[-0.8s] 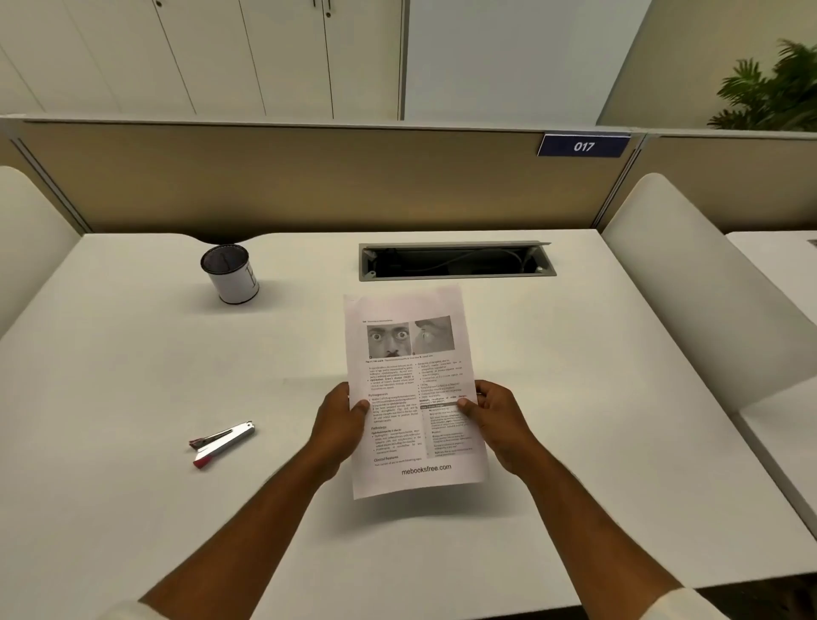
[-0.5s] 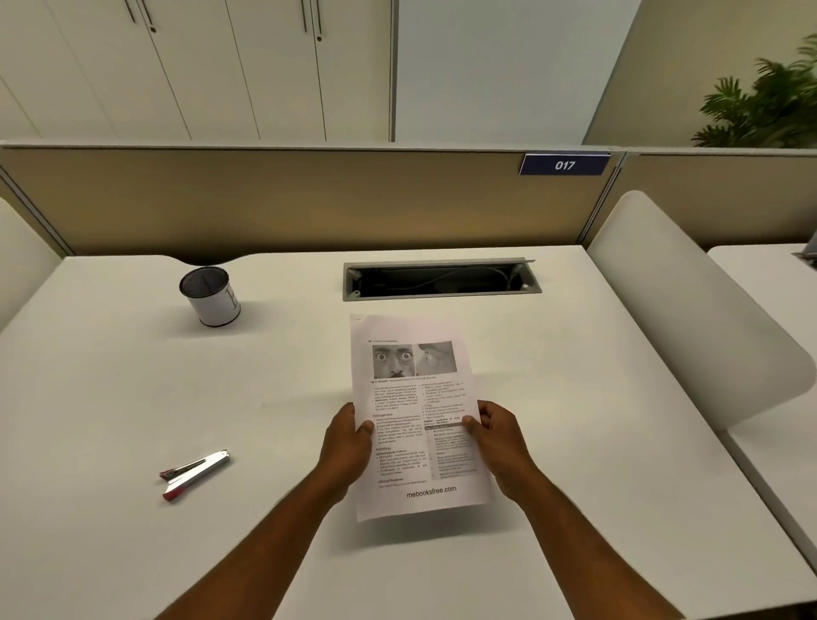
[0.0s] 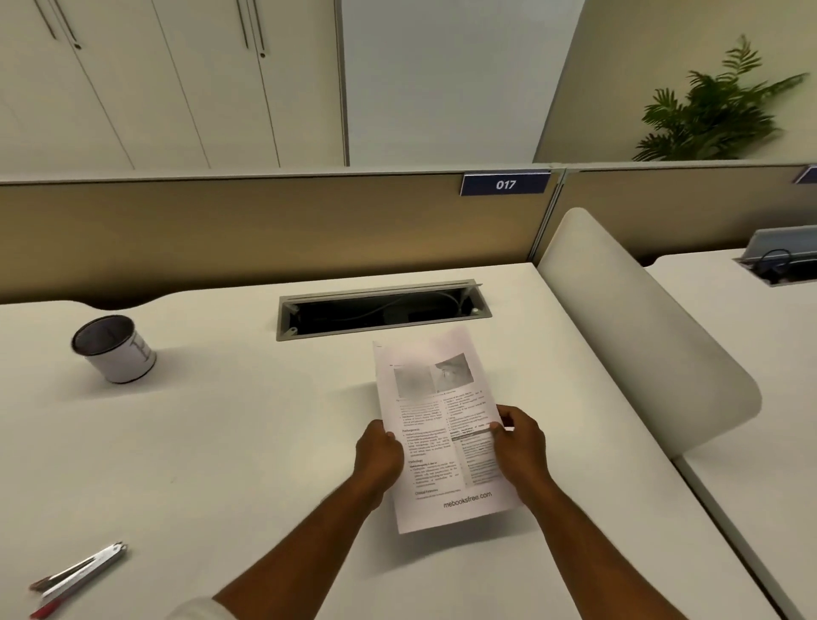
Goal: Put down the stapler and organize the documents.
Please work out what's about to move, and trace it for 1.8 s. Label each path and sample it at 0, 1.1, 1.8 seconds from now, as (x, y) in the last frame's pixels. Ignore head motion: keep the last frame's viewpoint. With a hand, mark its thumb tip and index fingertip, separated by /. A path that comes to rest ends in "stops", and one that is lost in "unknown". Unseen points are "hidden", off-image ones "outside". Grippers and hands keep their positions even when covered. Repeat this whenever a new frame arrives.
printed paper documents: (443, 428) (499, 383) (495, 383)
left hand: (388, 431)/(396, 429) (457, 380)/(457, 388) (458, 379)/(453, 379)
right hand: (497, 423)/(492, 411) (534, 371)/(543, 368) (526, 372)/(539, 366)

